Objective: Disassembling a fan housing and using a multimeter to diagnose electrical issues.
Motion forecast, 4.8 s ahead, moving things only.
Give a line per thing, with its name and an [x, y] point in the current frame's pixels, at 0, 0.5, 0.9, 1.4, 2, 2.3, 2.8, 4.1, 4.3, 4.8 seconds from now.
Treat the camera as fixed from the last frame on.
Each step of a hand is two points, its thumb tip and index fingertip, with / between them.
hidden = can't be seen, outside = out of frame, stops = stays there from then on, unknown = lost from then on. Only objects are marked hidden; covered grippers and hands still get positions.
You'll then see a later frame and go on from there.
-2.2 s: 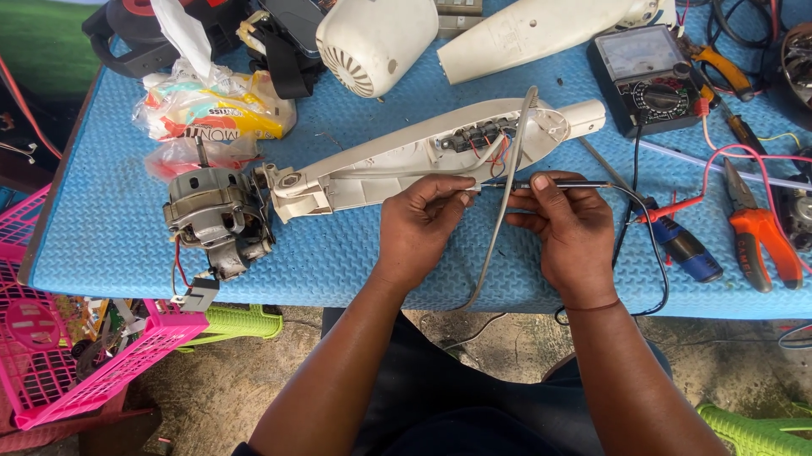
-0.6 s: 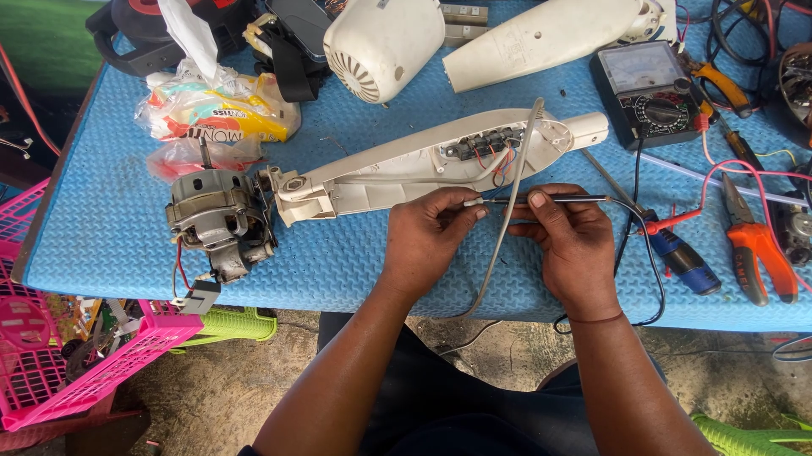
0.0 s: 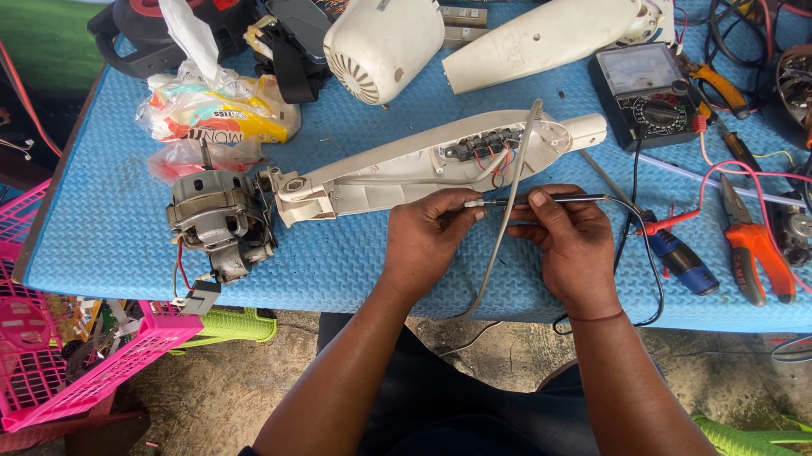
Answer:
black multimeter probe: [552, 199] [553, 200] [550, 201] [550, 198] [550, 200] [549, 200] [547, 201] [540, 202] stops
left hand: [473, 209]/[476, 195] [471, 208]/[479, 195] [471, 207]/[478, 193] [475, 208]/[481, 192] [459, 196]/[477, 207] [461, 198]/[476, 210] [461, 196]/[476, 209] [460, 195]/[478, 195] [455, 197]/[476, 186] [497, 207]/[508, 179]
right hand: [535, 196]/[528, 196] [536, 197]/[532, 195] [531, 199]/[526, 195] [533, 198]/[528, 191] [533, 200]/[531, 191] [531, 199]/[529, 193] [526, 201]/[529, 196] [523, 201]/[521, 194] [519, 201]/[515, 192] [508, 199]/[510, 188]

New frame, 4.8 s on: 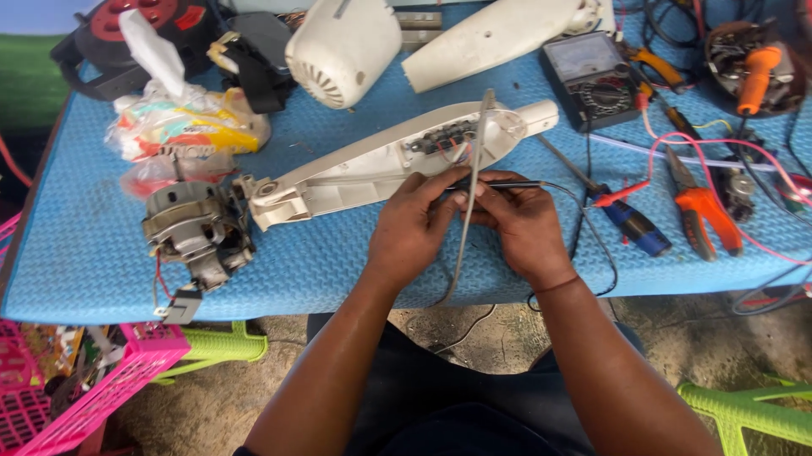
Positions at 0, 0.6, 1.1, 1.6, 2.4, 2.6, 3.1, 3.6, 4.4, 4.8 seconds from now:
red multimeter probe: [622, 194] [622, 194] [637, 177] [705, 171] [515, 143] [501, 140] [493, 143] [487, 145] [485, 145] [506, 140]
left hand: [459, 193]/[467, 166] [453, 194]/[461, 179] stops
right hand: [470, 185]/[471, 175] [629, 242]/[621, 235] [633, 192]/[627, 178] [703, 179]/[713, 190] [488, 148]/[494, 131] [482, 145]/[487, 128] [469, 148]/[477, 134] [469, 149]/[474, 136] [469, 147]/[471, 132] [483, 142]/[488, 125]

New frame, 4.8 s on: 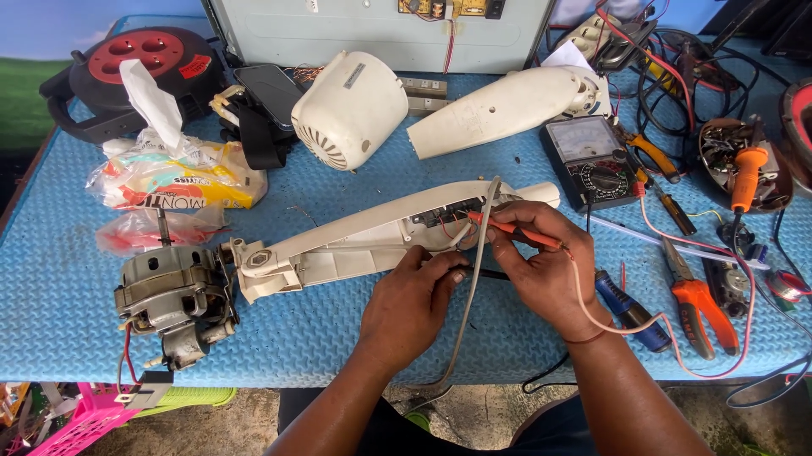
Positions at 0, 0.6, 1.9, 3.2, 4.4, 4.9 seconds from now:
red multimeter probe: [514, 229] [507, 228] [527, 228] [515, 233] [541, 237] [512, 238]
right hand: [491, 228]/[497, 213] [483, 227]/[488, 214] [501, 225]/[508, 214] [496, 231]/[502, 220] [520, 236]/[531, 223] [491, 235]/[499, 225]

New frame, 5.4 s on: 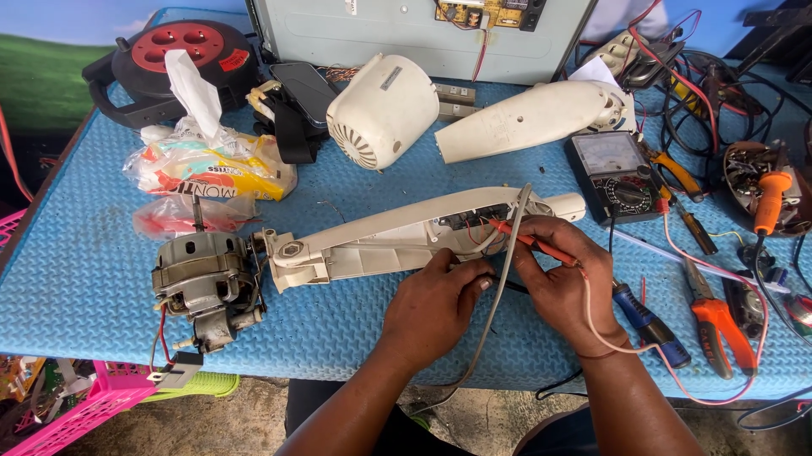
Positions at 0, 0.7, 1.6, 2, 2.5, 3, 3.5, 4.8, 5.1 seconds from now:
red multimeter probe: [534, 243] [530, 244] [529, 246] [523, 245] [520, 246] [570, 271] [506, 287] [627, 355] [549, 313]
right hand: [512, 238]/[517, 232] [506, 238]/[512, 231] [508, 245]/[523, 234] [504, 245]/[517, 234] [501, 244]/[513, 235] [544, 265]/[565, 263] [491, 287]/[501, 268] [622, 350]/[620, 334] [553, 319]/[521, 286]

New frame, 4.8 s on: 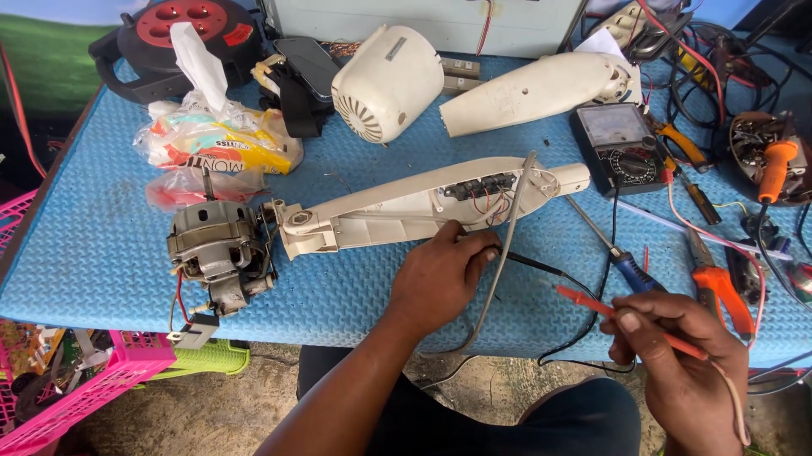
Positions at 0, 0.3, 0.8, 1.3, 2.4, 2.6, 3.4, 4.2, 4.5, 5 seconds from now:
black multimeter probe: [529, 262] [518, 259] [522, 261] [527, 263] [530, 261] [532, 260] [530, 266] [494, 246] [493, 247] hidden
red multimeter probe: [631, 322] [554, 278] [493, 239] [599, 268] [689, 424] [696, 381] [612, 283] [528, 234] [524, 234] [520, 237]
right hand: [626, 317]/[624, 301] [559, 283]/[527, 254] [491, 243]/[486, 230] [609, 271]/[601, 259] [738, 440]/[687, 408] [689, 386]/[686, 381] [588, 280]/[588, 267] [525, 242]/[524, 219] [527, 245]/[523, 221] [517, 245]/[517, 221]

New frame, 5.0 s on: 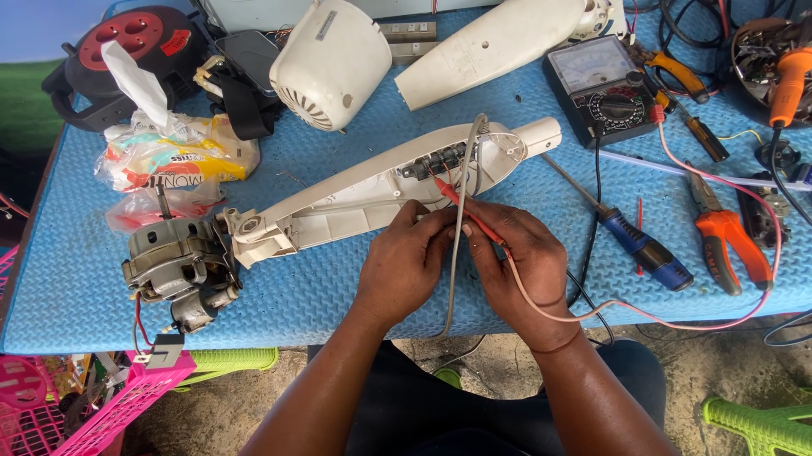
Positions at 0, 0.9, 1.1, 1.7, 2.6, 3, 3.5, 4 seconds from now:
red multimeter probe: [471, 213] [458, 215] [458, 214] [457, 214] [454, 215] [460, 220] [460, 214] [462, 210]
right hand: [470, 222]/[464, 196] [463, 229]/[452, 206] [461, 229]/[452, 206] [462, 229]/[451, 210] [460, 230]/[450, 207] [461, 234]/[452, 212] [464, 227]/[453, 204] [463, 221]/[452, 199]

